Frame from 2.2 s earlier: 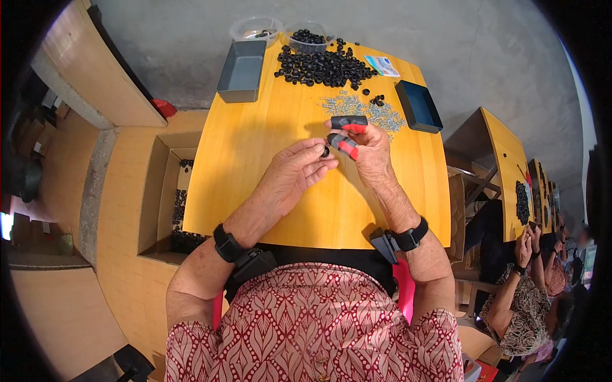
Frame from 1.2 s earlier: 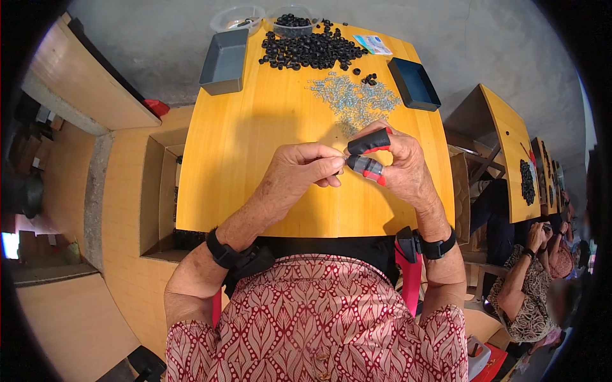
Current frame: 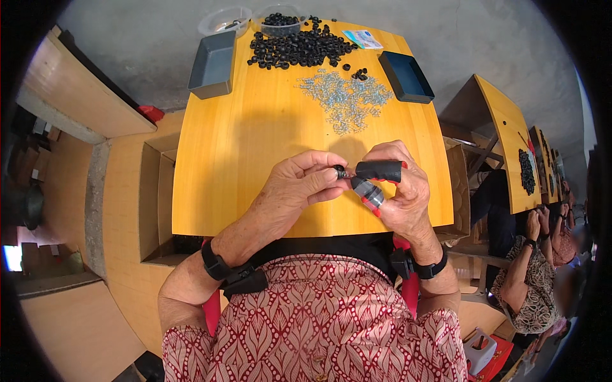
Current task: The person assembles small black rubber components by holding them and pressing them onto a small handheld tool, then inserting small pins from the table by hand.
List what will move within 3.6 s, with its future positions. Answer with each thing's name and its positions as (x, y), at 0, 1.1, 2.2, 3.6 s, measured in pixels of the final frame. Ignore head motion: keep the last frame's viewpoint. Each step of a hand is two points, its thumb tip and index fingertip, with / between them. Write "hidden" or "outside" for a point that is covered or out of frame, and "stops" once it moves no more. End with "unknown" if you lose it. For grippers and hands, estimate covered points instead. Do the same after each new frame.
black rubber ring cap: (339, 172) (336, 180) (352, 173) (346, 176)
small metal spring pin: (350, 175) (350, 186) (369, 173) hidden
left hand: (333, 171)/(342, 163) (329, 183)/(339, 171) (350, 181)/(356, 165) (343, 182)/(348, 167)
right hand: (355, 186)/(362, 173) (358, 198)/(363, 187) (375, 181)/(385, 172) (361, 193)/(365, 181)

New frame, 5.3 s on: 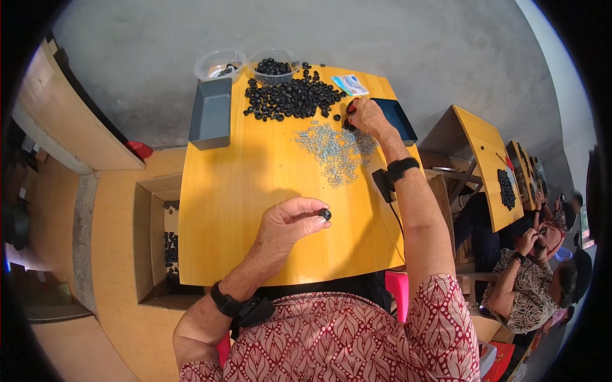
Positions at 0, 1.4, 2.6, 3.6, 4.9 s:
small black plug insert: hidden (332, 222) (328, 218) (327, 214) (345, 218)
right hand: (351, 117)/(356, 110) (336, 232)/(338, 219) (331, 227)/(335, 216) (331, 227)/(333, 214) (348, 228)/(355, 214)

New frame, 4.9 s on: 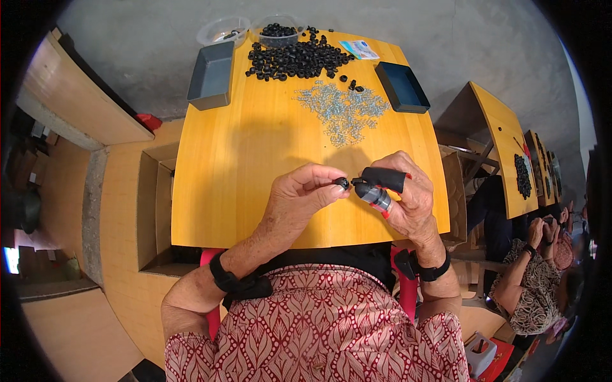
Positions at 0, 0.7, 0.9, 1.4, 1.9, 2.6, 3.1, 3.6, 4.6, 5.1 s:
black rubber ring cap: (341, 182) (341, 188) (340, 189) (343, 191) (343, 191) (342, 186) (345, 192) (343, 192) (372, 185) (367, 188)
left hand: (338, 191)/(343, 176) (340, 196)/(345, 181) (340, 198)/(345, 185) (340, 198)/(344, 188) (338, 195)/(343, 186) (339, 187)/(345, 184) (341, 197)/(343, 195) (338, 195)/(342, 192) (364, 190)/(366, 184) (362, 191)/(366, 187)
right hand: (359, 194)/(367, 178) (361, 201)/(364, 187) (356, 201)/(358, 186) (361, 203)/(363, 189) (351, 206)/(359, 187) (343, 201)/(350, 177) (348, 206)/(358, 188) (350, 207)/(362, 198) (369, 199)/(385, 182) (365, 199)/(380, 188)

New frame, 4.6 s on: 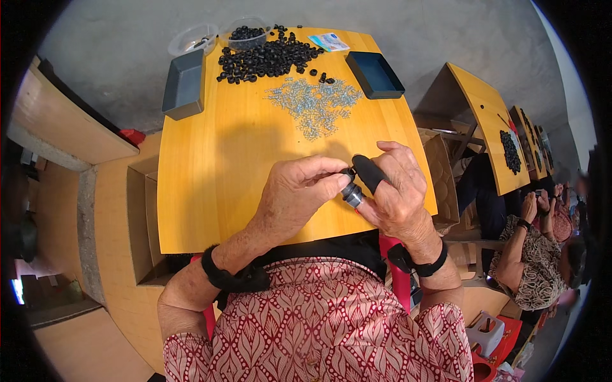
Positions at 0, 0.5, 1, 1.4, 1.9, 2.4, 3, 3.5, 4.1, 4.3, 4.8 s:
black rubber ring cap: (348, 174) (344, 178) (343, 180) (337, 174) (329, 173) (208, 178) (139, 183) hidden hidden hidden hidden
left hand: (340, 180)/(343, 173) (338, 181)/(343, 177) (335, 168)/(342, 174) (339, 130)/(362, 135) (298, 110)/(345, 120) (313, 167)/(316, 144) (131, 182)/(129, 174) (156, 177)/(163, 164) (255, 162)/(264, 158) (255, 159)/(266, 154) (272, 109)/(282, 108)
right hand: (347, 189)/(361, 170) (344, 189)/(357, 177) (338, 185)/(352, 172) (331, 179)/(347, 165) (316, 180)/(332, 165) (310, 176)/(317, 154) (317, 169)/(320, 159) (324, 172)/(322, 162) (323, 73)/(331, 65) (318, 77)/(323, 68) (318, 75)/(322, 69)

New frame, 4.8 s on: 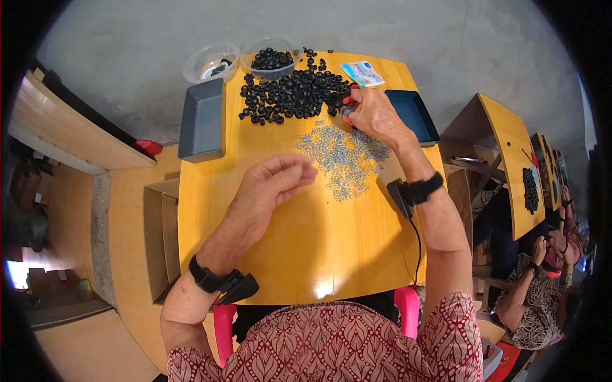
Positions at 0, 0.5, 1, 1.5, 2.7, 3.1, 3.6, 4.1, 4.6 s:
black rubber ring cap: hidden hidden (317, 170) hidden (307, 159) (304, 153) (298, 149) (289, 137) (317, 159)
left hand: (299, 168)/(309, 163) (320, 170)/(325, 165) (308, 163)/(318, 159) unknown
right hand: (348, 116)/(352, 108) (339, 190)/(337, 176) (390, 158)/(391, 138) (346, 216)/(342, 176) (357, 205)/(355, 188) (341, 204)/(349, 190) (342, 200)/(351, 192) (303, 213)/(299, 203) (342, 184)/(339, 175)

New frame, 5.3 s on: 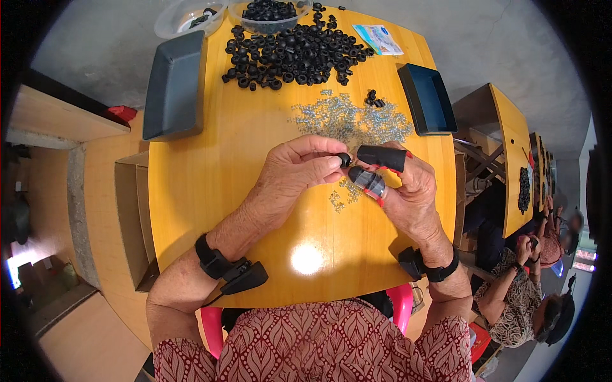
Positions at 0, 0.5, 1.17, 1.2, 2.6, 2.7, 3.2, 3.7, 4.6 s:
black rubber ring cap: (343, 160) (346, 164) (340, 164) (339, 164) (336, 157) (336, 157) (339, 161) (342, 165) (352, 176)
small metal spring pin: (353, 162) (348, 163) (343, 165) (342, 164) (338, 156) (338, 156) (341, 160) (344, 165) (355, 175)
small black plug insert: hidden hidden hidden hidden hidden hidden (399, 189) (396, 185) (376, 178)
right hand: (360, 179)/(360, 157) (358, 183)/(359, 157) (380, 161)/(392, 152) (387, 147)/(399, 139) (404, 199)/(412, 196) (406, 199)/(412, 194) (401, 200)/(404, 187) (397, 197)/(402, 186) (374, 191)/(379, 170)

